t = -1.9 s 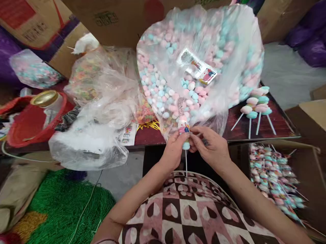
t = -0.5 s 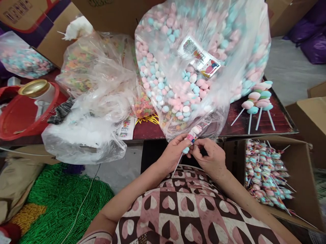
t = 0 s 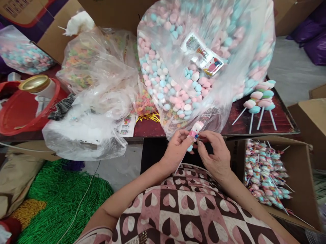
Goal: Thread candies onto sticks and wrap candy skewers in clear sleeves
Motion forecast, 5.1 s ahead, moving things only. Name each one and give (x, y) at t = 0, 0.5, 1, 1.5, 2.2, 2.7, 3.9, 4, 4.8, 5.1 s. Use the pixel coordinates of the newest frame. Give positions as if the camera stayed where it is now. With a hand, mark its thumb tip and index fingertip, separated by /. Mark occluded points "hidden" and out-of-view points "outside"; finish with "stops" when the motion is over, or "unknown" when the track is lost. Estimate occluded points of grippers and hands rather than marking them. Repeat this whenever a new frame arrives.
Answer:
left hand: (197, 136)/(191, 135) (195, 138)/(190, 135) (195, 140)/(189, 133) (192, 138)/(189, 134) (199, 141)/(196, 136) (196, 140)/(192, 136) (197, 143)/(197, 138) stops
right hand: (200, 141)/(197, 134) (198, 140)/(196, 135) (197, 141)/(193, 137) (199, 139)/(197, 138) (201, 143)/(197, 144) (198, 141)/(195, 140) (199, 146)/(195, 149) (198, 147)/(195, 151) (197, 145)/(197, 143) (198, 144)/(196, 146)

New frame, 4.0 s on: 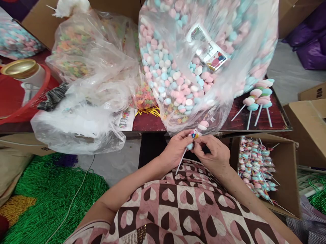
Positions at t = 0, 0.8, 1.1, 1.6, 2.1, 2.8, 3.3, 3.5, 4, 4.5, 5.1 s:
pastel candy skewer: (195, 138) (194, 137) (194, 137) (195, 138) (191, 118) (188, 113) (184, 112) (182, 114) (180, 110) (178, 112) (181, 113)
clear printed sleeve: (203, 125) (201, 124) (201, 124) (205, 124) (196, 97) (179, 97) (178, 97) (175, 105) (173, 99) (171, 102) (182, 105)
left hand: (197, 136)/(196, 131) (197, 136)/(194, 132) (196, 138)/(194, 132) (197, 138)/(194, 130) (191, 114)/(183, 113) (184, 120)/(183, 123) (186, 123)/(185, 126) (186, 124)/(186, 128) (172, 101)/(176, 100) (183, 106)/(186, 109) (186, 120)/(185, 125)
right hand: (199, 142)/(196, 145) (198, 139)/(198, 137) (199, 139)/(196, 140) (200, 142)/(199, 144) (185, 143)/(179, 136) (195, 137)/(186, 135) (190, 132)/(185, 127) (192, 127)/(185, 121) (191, 130)/(185, 124) (186, 127)/(181, 123) (193, 116)/(187, 117)

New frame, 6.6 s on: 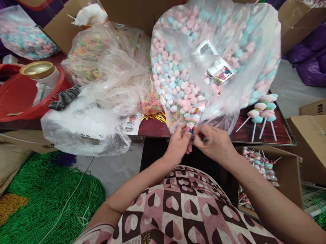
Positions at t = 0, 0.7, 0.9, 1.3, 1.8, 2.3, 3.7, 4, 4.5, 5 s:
pastel candy skewer: (193, 125) (191, 117) (191, 115) (182, 118) (184, 117) (181, 114) (184, 118) (182, 118) (179, 123) (185, 116)
clear printed sleeve: (196, 117) (194, 106) (192, 108) (180, 113) (181, 111) (176, 104) (181, 111) (179, 113) (174, 119) (182, 111)
left hand: (192, 129)/(191, 127) (188, 124)/(191, 124) (190, 125)/(188, 122) (183, 127)/(185, 128) (186, 131)/(186, 133) (183, 125)/(179, 124) (178, 131)/(180, 134) (184, 129)/(182, 128) (187, 134)/(185, 140) (186, 131)/(185, 136)
right hand: (199, 134)/(196, 136) (184, 140)/(182, 139) (185, 140)/(185, 145) (188, 140)/(186, 143) (189, 134)/(188, 137) (190, 136)/(188, 137) (189, 135)/(184, 129) (188, 138)/(184, 131) (191, 134)/(184, 132) (193, 134)/(188, 127)

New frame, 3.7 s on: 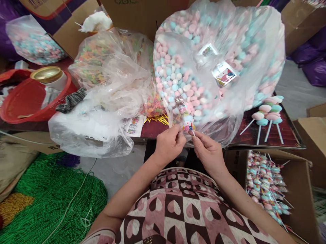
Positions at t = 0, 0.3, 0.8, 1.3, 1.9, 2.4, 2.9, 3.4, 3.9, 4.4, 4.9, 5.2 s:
pastel candy skewer: (186, 120) (184, 120) (182, 125) (188, 118) (179, 119) (176, 124) (177, 122) (203, 142) (198, 131) (157, 113) (128, 115) (125, 116)
clear printed sleeve: (184, 113) (181, 115) (177, 121) (185, 113) (176, 113) (173, 120) (175, 118) (203, 135) (200, 126) (158, 108) (127, 112) (124, 113)
left hand: (181, 133)/(183, 137) (187, 132)/(184, 130) (190, 137)/(188, 143) (189, 133)/(188, 139) (193, 125)/(199, 136) (186, 126)/(193, 120) (190, 128)/(193, 129) (210, 160)/(209, 174) (191, 147)/(191, 162) (155, 127)/(159, 134) (132, 123)/(139, 129) (130, 123)/(137, 129)
right hand: (192, 137)/(187, 131) (191, 140)/(186, 134) (194, 136)/(187, 135) (196, 136)/(190, 129) (191, 142)/(185, 136) (189, 142)/(182, 139) (187, 143)/(182, 149) (210, 137)/(187, 133) (194, 140)/(191, 122) (165, 121)/(166, 121) (163, 117)/(165, 118) (166, 117)/(167, 117)

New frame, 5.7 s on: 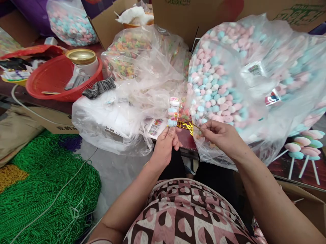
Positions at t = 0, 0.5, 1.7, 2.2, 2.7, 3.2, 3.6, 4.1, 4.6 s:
pastel candy skewer: (173, 115) (190, 117) (198, 112) (211, 117) (225, 127) (212, 118) (214, 121) (209, 125) (217, 156)
clear printed sleeve: (174, 112) (191, 113) (201, 108) (216, 113) (232, 120) (215, 112) (216, 116) (208, 121) (217, 161)
gold twist tie: (198, 127) (194, 131) (196, 130) (205, 131) (212, 141) (205, 132) (210, 135) (217, 133) (213, 134)
left hand: (176, 125)/(180, 130) (192, 129)/(189, 135) (197, 123)/(194, 131) (209, 124)/(202, 138) (216, 138)/(210, 150) (208, 127)/(203, 139) (217, 132)/(215, 120) (198, 121)/(215, 137) (202, 129)/(207, 153)
right hand: (202, 130)/(203, 133) (199, 135)/(198, 140) (201, 129)/(199, 134) (204, 126)/(207, 136) (215, 139)/(210, 138) (207, 133)/(203, 135) (215, 137)/(212, 141) (221, 129)/(215, 130) (220, 132)/(215, 133)

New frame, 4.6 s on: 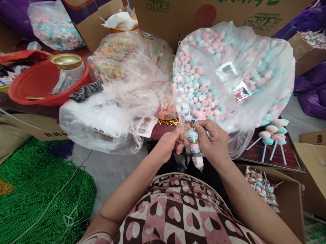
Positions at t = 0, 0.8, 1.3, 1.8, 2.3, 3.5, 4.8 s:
pastel candy skewer: (195, 146) (191, 136) (202, 135) (296, 188) hidden hidden hidden
clear printed sleeve: (196, 150) (191, 136) (202, 135) (293, 190) hidden hidden hidden
clear printed sleeve: (145, 125) (145, 125) (145, 125) (145, 125) (145, 125) (147, 125) (208, 138)
left hand: (181, 124)/(188, 145) (192, 140)/(196, 134) (200, 139)/(208, 130) (206, 137)/(207, 128) (165, 124)/(167, 123) (144, 116)/(142, 116) (200, 146)/(198, 139)
right hand: (197, 125)/(193, 126) (194, 131)/(195, 136) (207, 134)/(201, 136) (304, 180)/(285, 178) (239, 162)/(235, 149) (198, 164)/(190, 160) (213, 141)/(208, 141)

